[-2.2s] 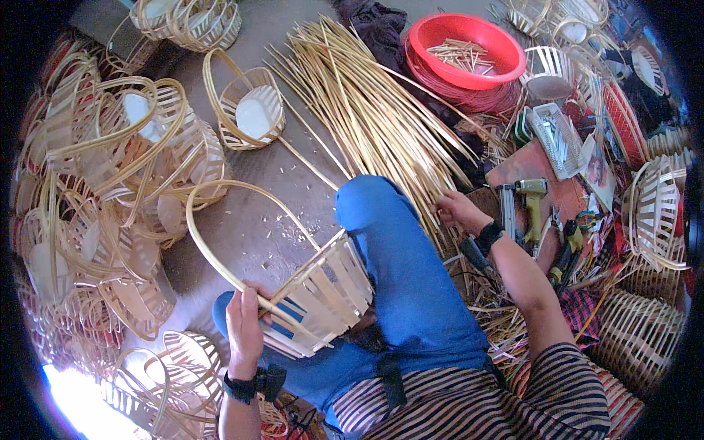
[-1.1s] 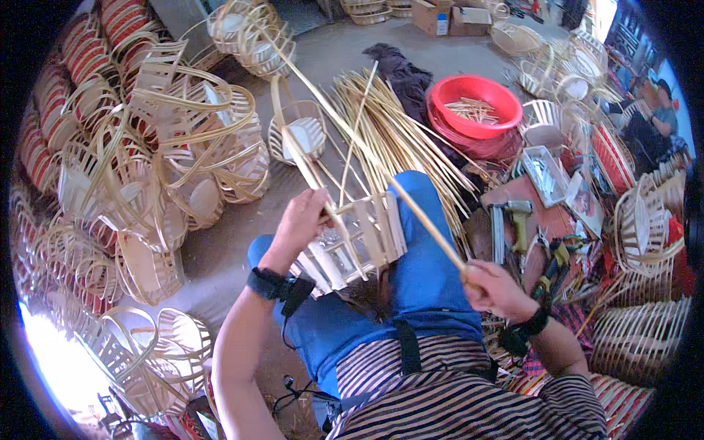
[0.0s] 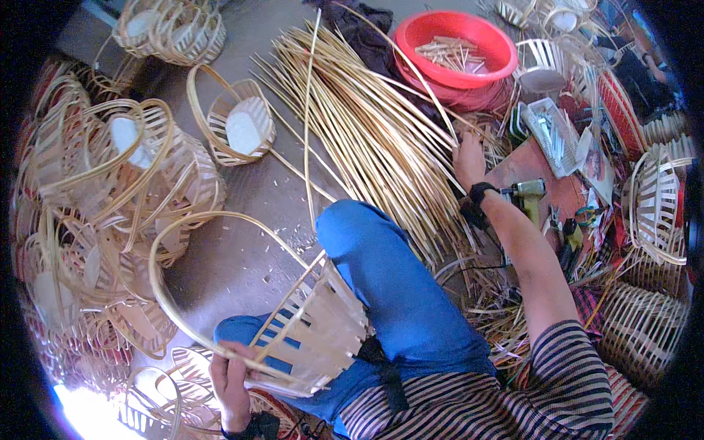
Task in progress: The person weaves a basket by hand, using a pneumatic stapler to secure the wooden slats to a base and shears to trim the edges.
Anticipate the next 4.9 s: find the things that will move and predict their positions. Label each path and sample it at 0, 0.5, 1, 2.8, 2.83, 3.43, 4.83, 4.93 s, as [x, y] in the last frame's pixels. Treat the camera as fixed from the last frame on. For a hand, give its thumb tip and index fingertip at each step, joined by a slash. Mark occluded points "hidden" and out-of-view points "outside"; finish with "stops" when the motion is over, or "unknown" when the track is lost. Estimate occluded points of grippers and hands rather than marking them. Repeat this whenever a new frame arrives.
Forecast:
oval bamboo basket with handle: [308, 328] [303, 344] [317, 315] [341, 285] [337, 287] [339, 294] [353, 297] [327, 295]
olive pneumatic nailer with black magazine: [571, 240] [571, 240] [571, 240] [571, 240] [571, 240] [583, 204] [459, 341] [442, 351]
long thin bamboo strip: [416, 71] [426, 85] stops
long bamboo handle strip: hidden hidden [421, 182] [204, 215] [199, 220] [270, 216] [309, 228] [291, 212]
left hand: [241, 345]/[250, 345] [242, 437]/[248, 428] [244, 337]/[253, 336] [343, 308]/[297, 235] [337, 311]/[284, 238] [355, 291]/[279, 205] [352, 247]/[257, 168] [292, 203]/[262, 152]
right hand: [463, 139]/[466, 132] [427, 220]/[427, 205] [450, 222]/[453, 217] [427, 284]/[428, 274] [455, 266]/[458, 256] [561, 212]/[574, 209] [465, 331]/[455, 305] [461, 327]/[450, 297]

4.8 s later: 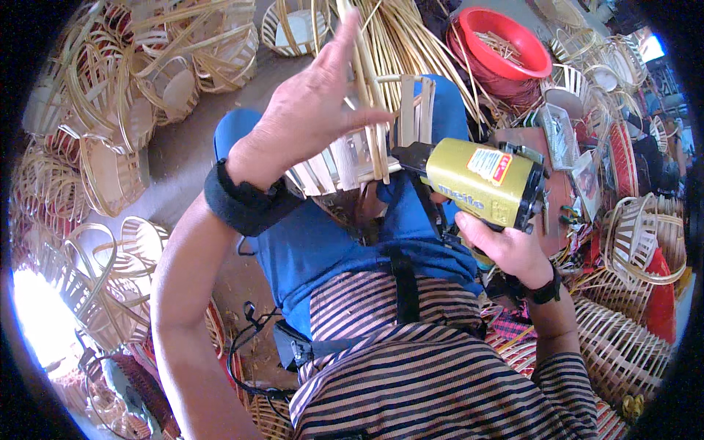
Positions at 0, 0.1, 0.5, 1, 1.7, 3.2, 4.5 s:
oval bamboo basket with handle: [368, 143] [339, 141] [347, 152] [352, 146] [290, 151] [417, 47] [402, 138]
olive pneumatic stapler with silver magazine: [521, 161] [521, 161] [521, 161] [521, 161] [521, 161] [414, 113] [510, 167]
olive pneumatic nailer with black magazine: [479, 181] [471, 166] [459, 130] [514, 155] [553, 217] [559, 226] [559, 226]
long bamboo handle strip: [363, 60] [350, 48] [354, 21] [334, 13] [170, 41] [140, 139] hidden
left hand: [388, 95]/outside [363, 34]/[350, 1] [364, 16]/[390, 26] [344, 13]/[368, 20] [188, 2]/outside [286, 49]/[265, 41] outside
right hand: [465, 214]/[460, 185] [466, 201]/[461, 166] [460, 165]/[449, 132] [500, 184]/[495, 159] [542, 220]/[562, 210] [380, 145]/[367, 115] [517, 156]/[511, 158]

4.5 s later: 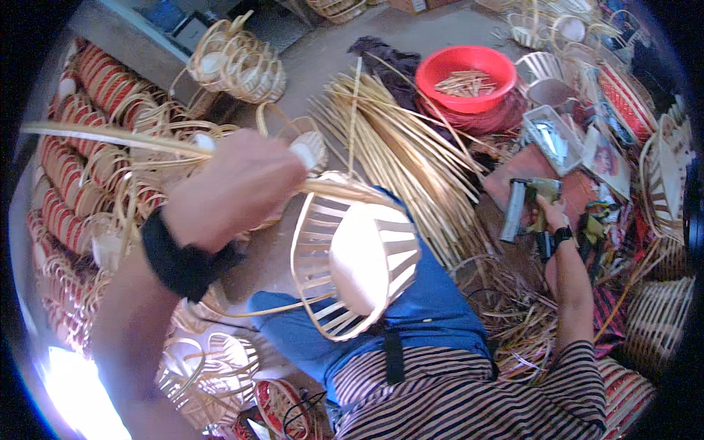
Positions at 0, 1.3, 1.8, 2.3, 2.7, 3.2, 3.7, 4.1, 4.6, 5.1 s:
oval bamboo basket with handle: [354, 258] [349, 262] [343, 261] [344, 254] [311, 249] [328, 276] [332, 272] [331, 273] [329, 275] [325, 275]
olive pneumatic stapler with silver magazine: [533, 198] [505, 194] [505, 194] [505, 194] [505, 194] [505, 194] [535, 192] [539, 194] [495, 178] [404, 203]
long bamboo handle strip: [181, 148] [231, 216] [260, 178] [216, 208] [182, 176] [268, 199] [259, 212] [264, 207] [275, 196] [281, 195]
left hand: [292, 176]/[292, 170] [227, 226]/[219, 212] [261, 184]/[254, 158] [196, 235]/[203, 225] [173, 213]/[162, 185] [264, 211]/[259, 183] [252, 222]/[251, 199] [261, 217]/[258, 195] [275, 200]/[272, 182] [278, 202]/[273, 185]
right hand: [535, 183]/[534, 188] [318, 189]/[339, 179] [319, 182]/[325, 131] [328, 124]/[349, 108] [298, 90]/[323, 83] [319, 167]/[332, 154] [532, 189]/[548, 176] [544, 196]/[559, 187] [495, 194]/[493, 194] [408, 223]/[397, 204]

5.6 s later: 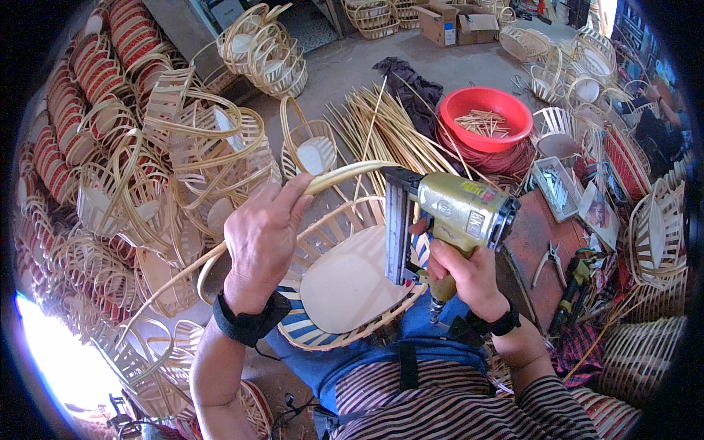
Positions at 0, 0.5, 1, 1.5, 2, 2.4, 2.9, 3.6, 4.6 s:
oval bamboo basket with handle: [347, 275] [338, 284] [337, 285] [339, 278] [321, 291] [316, 292] [334, 286] [338, 288] [333, 305]
olive pneumatic stapler with silver magazine: [453, 216] [409, 240] [404, 241] [417, 195] [381, 247] [383, 246] [334, 276] [351, 295] [351, 295]
long bamboo handle strip: [316, 184] [313, 183] [313, 184] [257, 188] [276, 194] [273, 197] [280, 169] [246, 198] [256, 248]
left hand: [312, 190]/[311, 173] [322, 185]/[309, 176] [325, 185]/[310, 176] [232, 222]/[229, 197] [275, 205]/[262, 178] [276, 203]/[261, 177] [258, 197]/[233, 160] [221, 246]/[215, 227] [286, 287]/[280, 274]
right hand: [440, 236]/[429, 218] [398, 272]/[395, 255] [394, 270]/[391, 254] [409, 222]/[405, 203] [372, 287]/[366, 271] [370, 285]/[364, 268] [357, 270]/[354, 260] [254, 197]/[278, 165] [272, 253]/[252, 212]

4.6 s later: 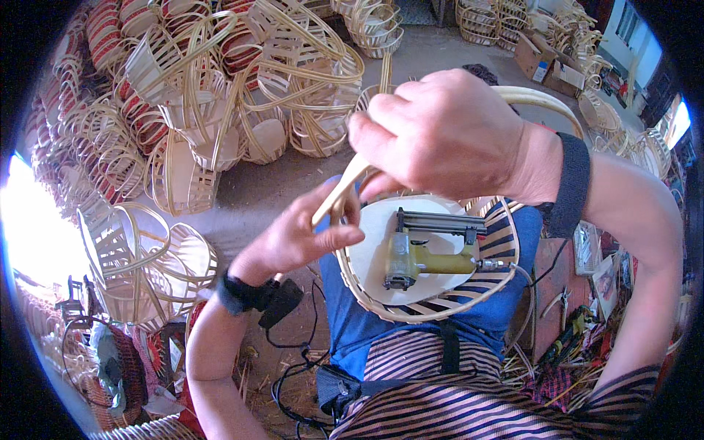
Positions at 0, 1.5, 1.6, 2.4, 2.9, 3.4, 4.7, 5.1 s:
oval bamboo basket with handle: [427, 253] [432, 239] [438, 239] [439, 236] [428, 247] [424, 250] [359, 248] [325, 275]
olive pneumatic stapler with silver magazine: [424, 255] [430, 218] [459, 200] [556, 166] [492, 236] [477, 236] [562, 269] [562, 269]
long bamboo handle strip: [363, 162] [446, 110] [445, 108] [446, 106] [443, 93] [439, 94] [344, 98] [316, 120]
left hand: [371, 218]/[363, 202] [395, 182]/[388, 175] [402, 176]/[394, 169] [411, 170]/[401, 170] [418, 153]/[401, 159] [415, 158]/[399, 159] [309, 198]/[306, 214] [233, 273]/[223, 252]
right hand: [390, 173]/[393, 121] [448, 236]/[441, 217] [469, 218]/[466, 201] [540, 205]/[540, 174] [495, 257]/[496, 184] [484, 258]/[488, 179] [513, 269]/[515, 261] [462, 261]/[465, 256]

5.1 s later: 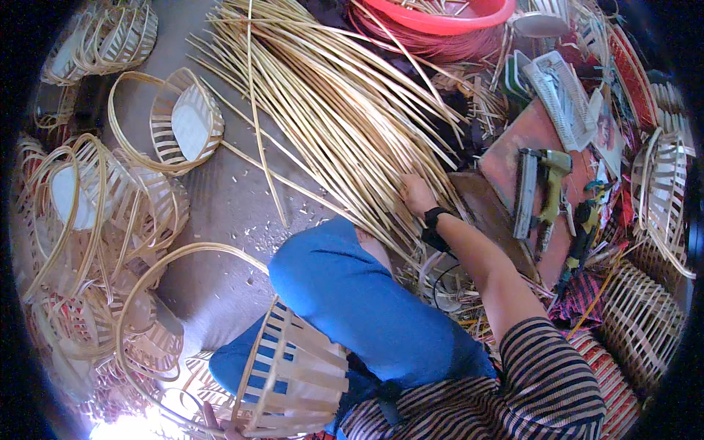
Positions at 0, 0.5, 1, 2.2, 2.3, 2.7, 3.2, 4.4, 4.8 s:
oval bamboo basket with handle: [292, 374] [295, 370] [303, 361] [297, 367] [297, 367] [300, 377] stops
long bamboo handle strip: [148, 275] [143, 280] [148, 286] [141, 294] [141, 293] [146, 290] [148, 285] [153, 277] [148, 278]
left hand: outside outside outside outside outside outside outside outside outside/[224, 431]
right hand: [408, 180]/[407, 169] [390, 181]/[393, 181] [406, 176]/[415, 165] [390, 191]/[394, 188] [393, 183]/[397, 182] [401, 181]/[399, 167] [387, 194]/[389, 173] [402, 179]/[404, 177] [400, 196]/[408, 195]

